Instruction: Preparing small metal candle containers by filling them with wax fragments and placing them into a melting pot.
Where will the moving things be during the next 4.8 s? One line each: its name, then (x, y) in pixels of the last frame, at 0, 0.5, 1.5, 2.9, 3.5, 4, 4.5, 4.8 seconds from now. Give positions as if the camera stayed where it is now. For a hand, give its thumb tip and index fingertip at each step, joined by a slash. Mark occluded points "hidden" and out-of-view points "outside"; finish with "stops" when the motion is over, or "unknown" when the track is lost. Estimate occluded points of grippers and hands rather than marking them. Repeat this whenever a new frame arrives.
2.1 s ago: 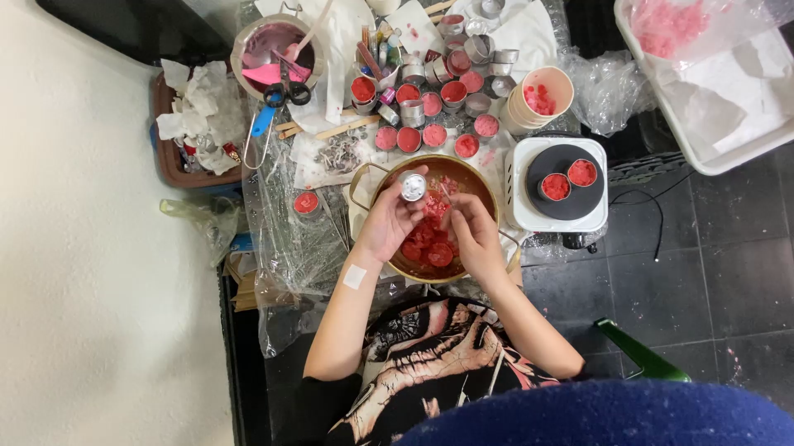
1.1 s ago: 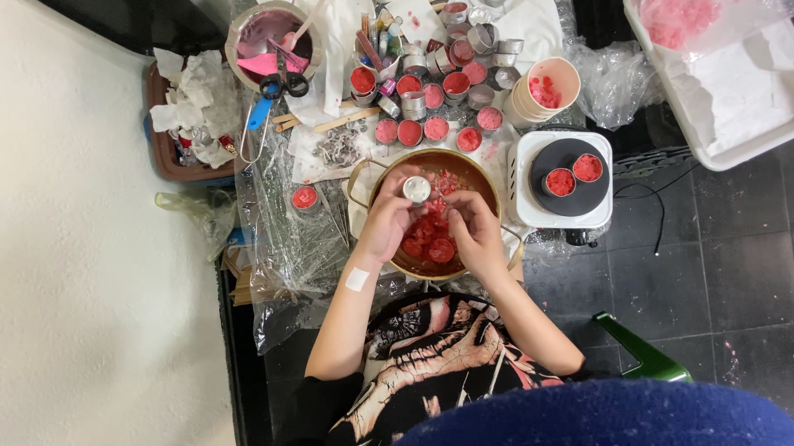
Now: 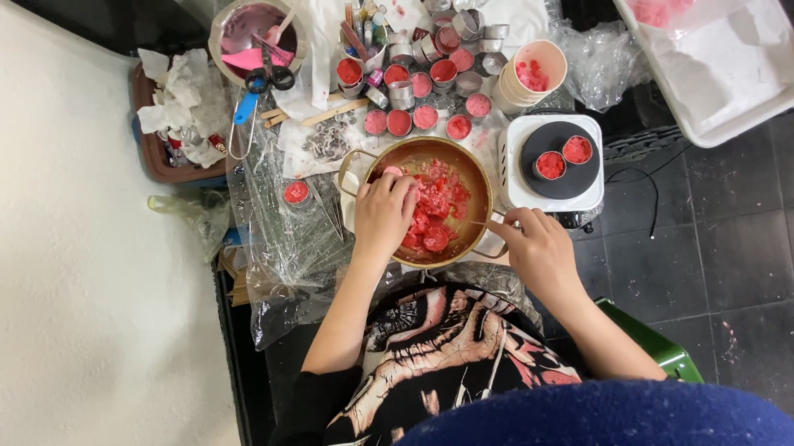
thin metal pick tool: (479, 223) (481, 224) (488, 226) (489, 228) (465, 228) (458, 212) (439, 195) (435, 194)
left hand: (415, 190)/(412, 184) (408, 185)/(406, 180) (411, 192)/(410, 186) (411, 189)/(410, 183) (453, 242)/(451, 223) (431, 224)/(421, 219) (411, 214)/(397, 182) (405, 208)/(398, 173)
right hand: (513, 236)/(492, 222) (521, 250)/(495, 227) (518, 242)/(501, 224) (519, 245)/(501, 229) (492, 233)/(483, 226) (475, 221)/(469, 210) (446, 206)/(444, 196) (446, 203)/(445, 195)

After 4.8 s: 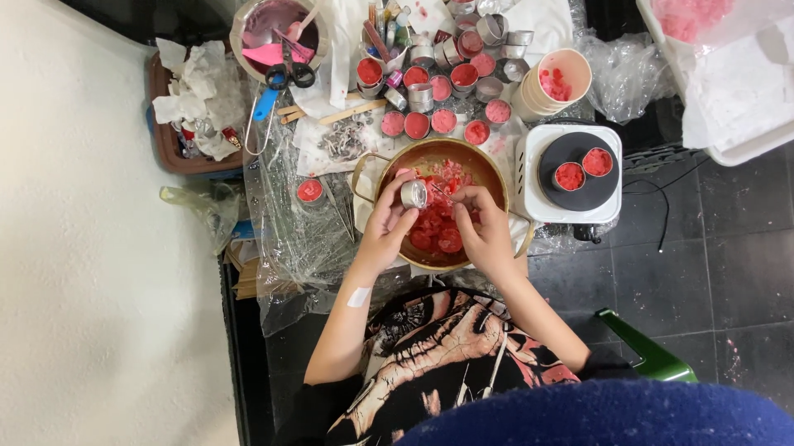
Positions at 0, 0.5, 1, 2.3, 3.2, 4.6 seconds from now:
small metal tealight tin with red wax: (413, 195) (404, 194) (406, 198) (405, 202) stops
thin metal pick tool: (447, 197) (428, 205) (429, 205) (418, 212) stops
left hand: (416, 210)/(410, 174) (399, 197)/(407, 177) (401, 198)/(407, 182) (411, 211)/(413, 187) (416, 215)/(411, 199) (420, 213)/(410, 202)
right hand: (457, 206)/(456, 198) (447, 214)/(445, 207) (445, 210)/(442, 204) (440, 216)/(432, 208) (441, 218)/(434, 208) (446, 215)/(440, 208)

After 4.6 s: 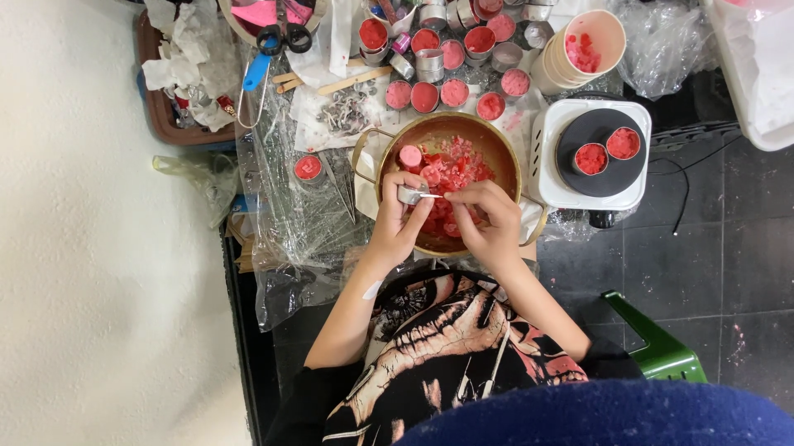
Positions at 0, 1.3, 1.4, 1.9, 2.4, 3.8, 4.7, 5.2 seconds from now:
thin metal pick tool: (432, 196) (438, 196) (439, 194) (438, 186) (446, 180) (442, 181) (446, 188) (443, 190)
left hand: (429, 200)/(419, 187) (429, 199)/(430, 196) (428, 196)/(429, 196) (405, 179)/(415, 185) (403, 177)/(434, 163) (404, 192)/(432, 165) (415, 203)/(405, 150) (424, 202)/(403, 164)
right hand: (457, 203)/(451, 196) (458, 205)/(453, 195) (457, 203)/(451, 194) (461, 194)/(460, 189) (463, 191)/(458, 180) (458, 187)/(459, 179) (464, 196)/(460, 188) (463, 196)/(461, 191)

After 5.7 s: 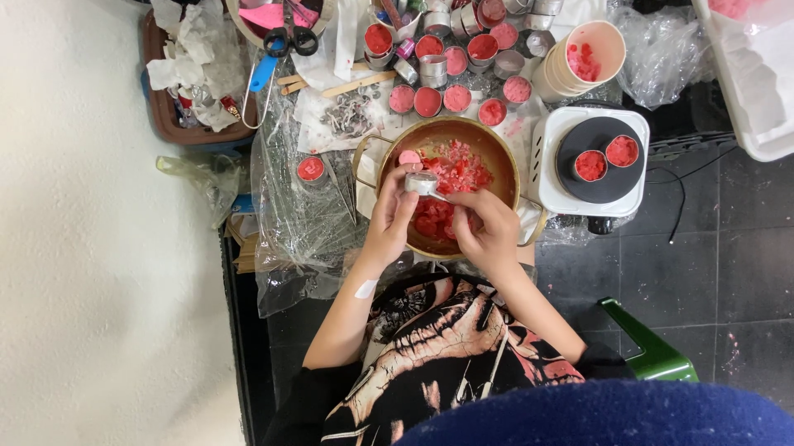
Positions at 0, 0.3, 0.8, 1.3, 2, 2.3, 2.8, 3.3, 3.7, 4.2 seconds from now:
thin metal pick tool: (439, 197) (435, 198) (441, 194) (434, 195) (433, 200) stops
left hand: (415, 194)/(416, 166) (414, 194)/(418, 163) (413, 195)/(417, 165) (414, 198)/(413, 162) (409, 197)/(417, 164) (407, 194)/(418, 168) (396, 191)/(414, 174) (403, 192)/(417, 173) stops
right hand: (461, 205)/(456, 196) (457, 208)/(450, 199) (455, 203)/(453, 195) (454, 206)/(450, 196) (455, 209)/(449, 200) (453, 212)/(450, 203) stops

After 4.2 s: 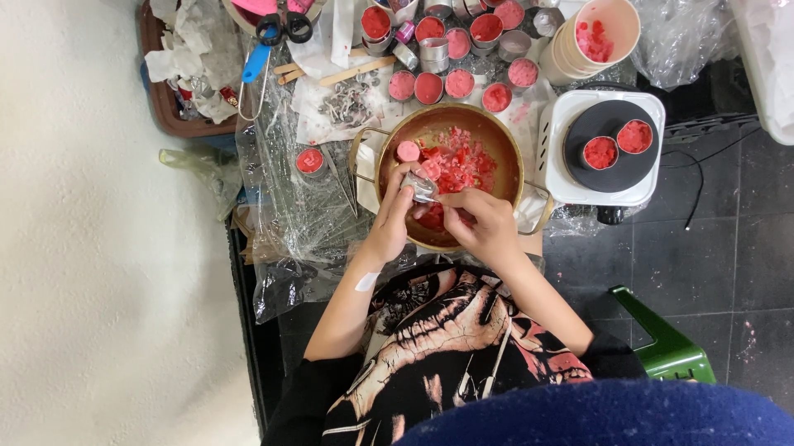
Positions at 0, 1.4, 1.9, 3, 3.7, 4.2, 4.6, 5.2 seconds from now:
small metal tealight tin with red wax: (419, 188) (414, 188) (411, 192) (399, 192) (424, 194) (433, 198) (439, 199) (440, 200)
thin metal pick tool: (432, 198) (428, 193) (435, 187) (461, 206) (455, 207) (453, 214) hidden hidden
left hand: (406, 187)/(420, 170) (401, 182)/(420, 177) (398, 183)/(419, 184) (433, 192)/(409, 185) (449, 209)/(429, 183) (423, 202)/(436, 178) (429, 192)/(443, 176) (432, 201)/(447, 181)
right hand: (449, 208)/(446, 201) (449, 208)/(448, 200) (455, 201)/(454, 192) (475, 222)/(475, 219) (474, 220)/(466, 203) (471, 222)/(468, 213) (467, 226)/(458, 216) (462, 220)/(457, 214)

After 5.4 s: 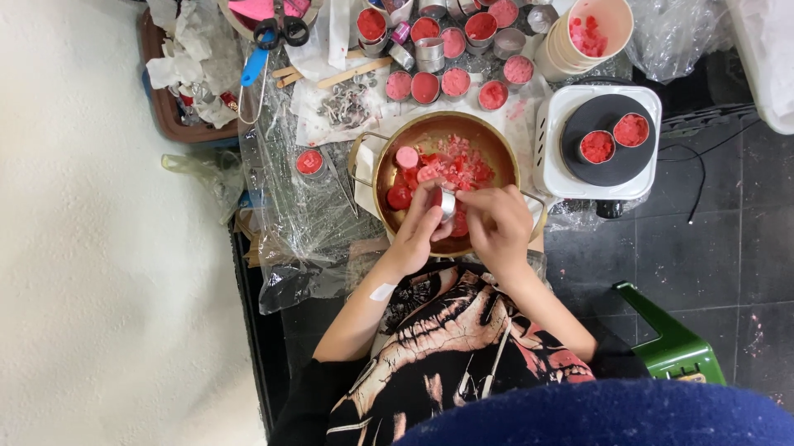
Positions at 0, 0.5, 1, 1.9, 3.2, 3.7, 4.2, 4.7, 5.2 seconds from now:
small metal tealight tin with red wax: (443, 204) (441, 207) (438, 205) (423, 193) (467, 202) (459, 211) (442, 203) (429, 206) (432, 205)
left hand: (437, 211)/(447, 186) (433, 207)/(450, 190) (435, 208)/(445, 185) (403, 190)/(448, 188) (436, 209)/(413, 220) (456, 231)/(452, 184) (449, 227)/(434, 186) (431, 223)/(425, 185) (442, 224)/(431, 186)
right hand: (470, 206)/(461, 197) (469, 212)/(464, 207) (464, 219)/(458, 214) (485, 201)/(474, 184) (470, 221)/(470, 182) (466, 223)/(458, 194) (469, 206)/(483, 203) (469, 210)/(460, 189) (467, 213)/(469, 207)

